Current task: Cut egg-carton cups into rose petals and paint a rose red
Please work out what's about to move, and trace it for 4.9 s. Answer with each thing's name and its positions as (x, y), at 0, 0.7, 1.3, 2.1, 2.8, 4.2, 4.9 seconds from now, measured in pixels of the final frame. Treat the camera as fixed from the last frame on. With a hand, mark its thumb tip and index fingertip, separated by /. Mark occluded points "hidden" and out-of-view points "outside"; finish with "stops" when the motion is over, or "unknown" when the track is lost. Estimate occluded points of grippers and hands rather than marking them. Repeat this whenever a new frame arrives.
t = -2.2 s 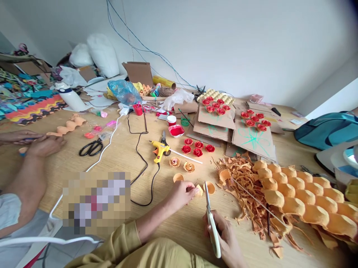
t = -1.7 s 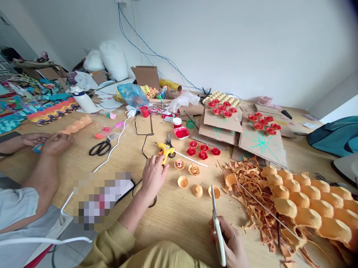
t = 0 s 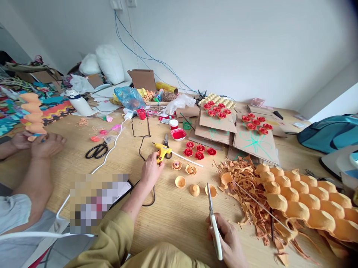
white-handled scissors: (211, 212) (219, 211) (218, 212) (215, 214) (224, 214) (233, 219) (215, 215)
orange egg-carton cup: (194, 190) (196, 190) (199, 186) (197, 186) (202, 206) (211, 207) (209, 177)
left hand: (160, 162)/(159, 155) (199, 196)/(200, 186) (197, 191)/(203, 181) (198, 194)/(204, 173) (203, 219)/(208, 191) (214, 214)/(215, 192) (206, 177)/(203, 169)
right hand: (209, 225)/(208, 230) (215, 224)/(214, 229) (214, 225)/(212, 228) (211, 225)/(209, 229) (219, 226)/(213, 218) (223, 227)/(220, 216) (217, 231)/(209, 231)

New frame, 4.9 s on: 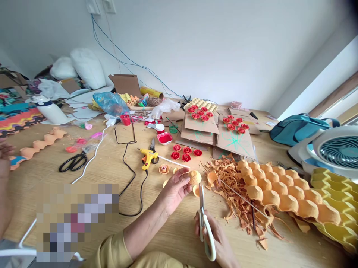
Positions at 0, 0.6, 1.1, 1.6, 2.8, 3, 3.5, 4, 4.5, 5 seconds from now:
orange egg-carton cup: (194, 178) (198, 185) stops
left hand: (191, 178)/(188, 171) (196, 184)/(191, 177) (196, 185)/(192, 178) (195, 186)/(192, 179) (203, 193)/(198, 187) (207, 199)/(201, 198) (205, 200)/(201, 198) (201, 192)/(198, 196) stops
right hand: (204, 229)/(197, 231) (202, 229)/(199, 232) (201, 230)/(199, 231) (202, 229)/(200, 231) (203, 227)/(202, 234) (202, 228)/(201, 235) (202, 228)/(202, 236) (201, 229)/(200, 234) stops

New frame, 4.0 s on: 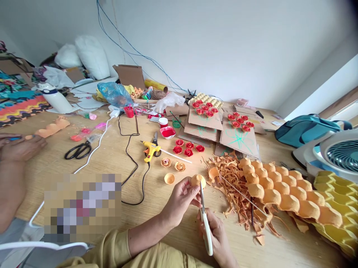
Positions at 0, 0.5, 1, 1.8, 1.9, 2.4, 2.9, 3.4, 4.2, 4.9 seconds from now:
white-handled scissors: (204, 212) (204, 211) (203, 211) (203, 211) (203, 211) (201, 212) (201, 213) (198, 212) (216, 195) (219, 196)
orange egg-carton cup: (198, 182) (200, 182) (199, 181) (198, 181) (198, 181) (195, 182) (194, 182) (188, 174) (199, 199) (200, 185)
left hand: (203, 186)/(199, 190) (201, 185)/(198, 189) (201, 186)/(197, 188) (202, 186)/(198, 187) (201, 185)/(197, 188) (205, 188)/(198, 189) (205, 189)/(199, 188) (190, 177)/(189, 177) (201, 192)/(199, 199) (196, 189)/(198, 189)
right hand: (200, 221)/(199, 226) (201, 222)/(198, 224) (201, 222)/(197, 225) (200, 221)/(199, 226) (200, 220)/(199, 226) (199, 220)/(199, 229) (199, 221)/(200, 230) (197, 226)/(194, 227) (205, 202)/(206, 194) (206, 203)/(206, 198)

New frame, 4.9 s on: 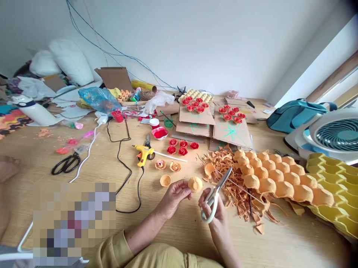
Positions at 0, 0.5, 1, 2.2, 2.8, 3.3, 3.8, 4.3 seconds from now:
white-handled scissors: (215, 193) (195, 202) (195, 206) (199, 207) (198, 207) (198, 207) (192, 210) (192, 208)
orange egg-carton cup: (195, 185) (186, 168) (189, 173) (194, 178) (191, 179) (190, 178) (185, 175) (181, 173)
left hand: (192, 189)/(194, 189) (182, 172)/(183, 174) (186, 177)/(187, 178) (191, 182)/(192, 184) (200, 191)/(194, 187) (199, 190)/(195, 187) (184, 178)/(182, 180) (177, 174)/(176, 175)
right hand: (203, 202)/(203, 197) (192, 217)/(192, 217) (192, 217)/(192, 218) (194, 216)/(195, 222) (194, 216)/(195, 223) (194, 216)/(196, 224) (190, 222)/(189, 226) (190, 221)/(188, 226)

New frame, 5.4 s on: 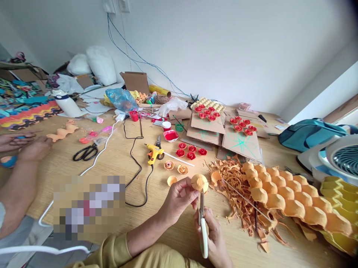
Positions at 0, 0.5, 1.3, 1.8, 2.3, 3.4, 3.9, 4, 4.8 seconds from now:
white-handled scissors: (202, 216) (202, 215) (202, 213) (202, 212) (202, 212) (221, 205) (224, 201) (219, 201) (200, 209)
orange egg-carton cup: (200, 183) (200, 184) (199, 184) (198, 184) (197, 182) (202, 209) (202, 194) (197, 184) (193, 177)
left hand: (201, 193)/(198, 193) (201, 192)/(199, 194) (201, 190)/(198, 193) (206, 196)/(199, 192) (202, 190)/(198, 192) (205, 201)/(204, 207) (197, 193)/(199, 192) (193, 185)/(195, 182) (190, 177)/(189, 177)
right hand: (198, 224)/(193, 226) (198, 224)/(193, 223) (198, 222)/(196, 228) (197, 220)/(198, 228) (197, 220)/(199, 229) (209, 211)/(210, 203) (216, 211)/(209, 204) (219, 211)/(205, 212) (202, 221)/(192, 220)

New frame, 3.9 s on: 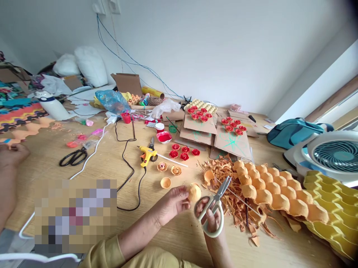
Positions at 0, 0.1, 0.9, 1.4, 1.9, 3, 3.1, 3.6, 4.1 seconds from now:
white-handled scissors: (215, 199) (210, 200) (193, 208) (191, 211) stops
orange egg-carton cup: (194, 194) (189, 185) (184, 178) (185, 181) (188, 183) (188, 184) (188, 185) (186, 184) (186, 182)
left hand: (189, 193)/(191, 192) (185, 186)/(187, 182) (182, 177)/(181, 178) (182, 177)/(182, 181) (186, 186)/(185, 187) (188, 189)/(186, 191) (188, 188)/(186, 190) (195, 194)/(189, 192) (190, 189)/(186, 190)
right hand: (207, 209)/(202, 203) (210, 209)/(197, 211) (194, 221)/(185, 221) (189, 224)/(184, 228) (188, 223)/(184, 222) (189, 222)/(187, 226) stops

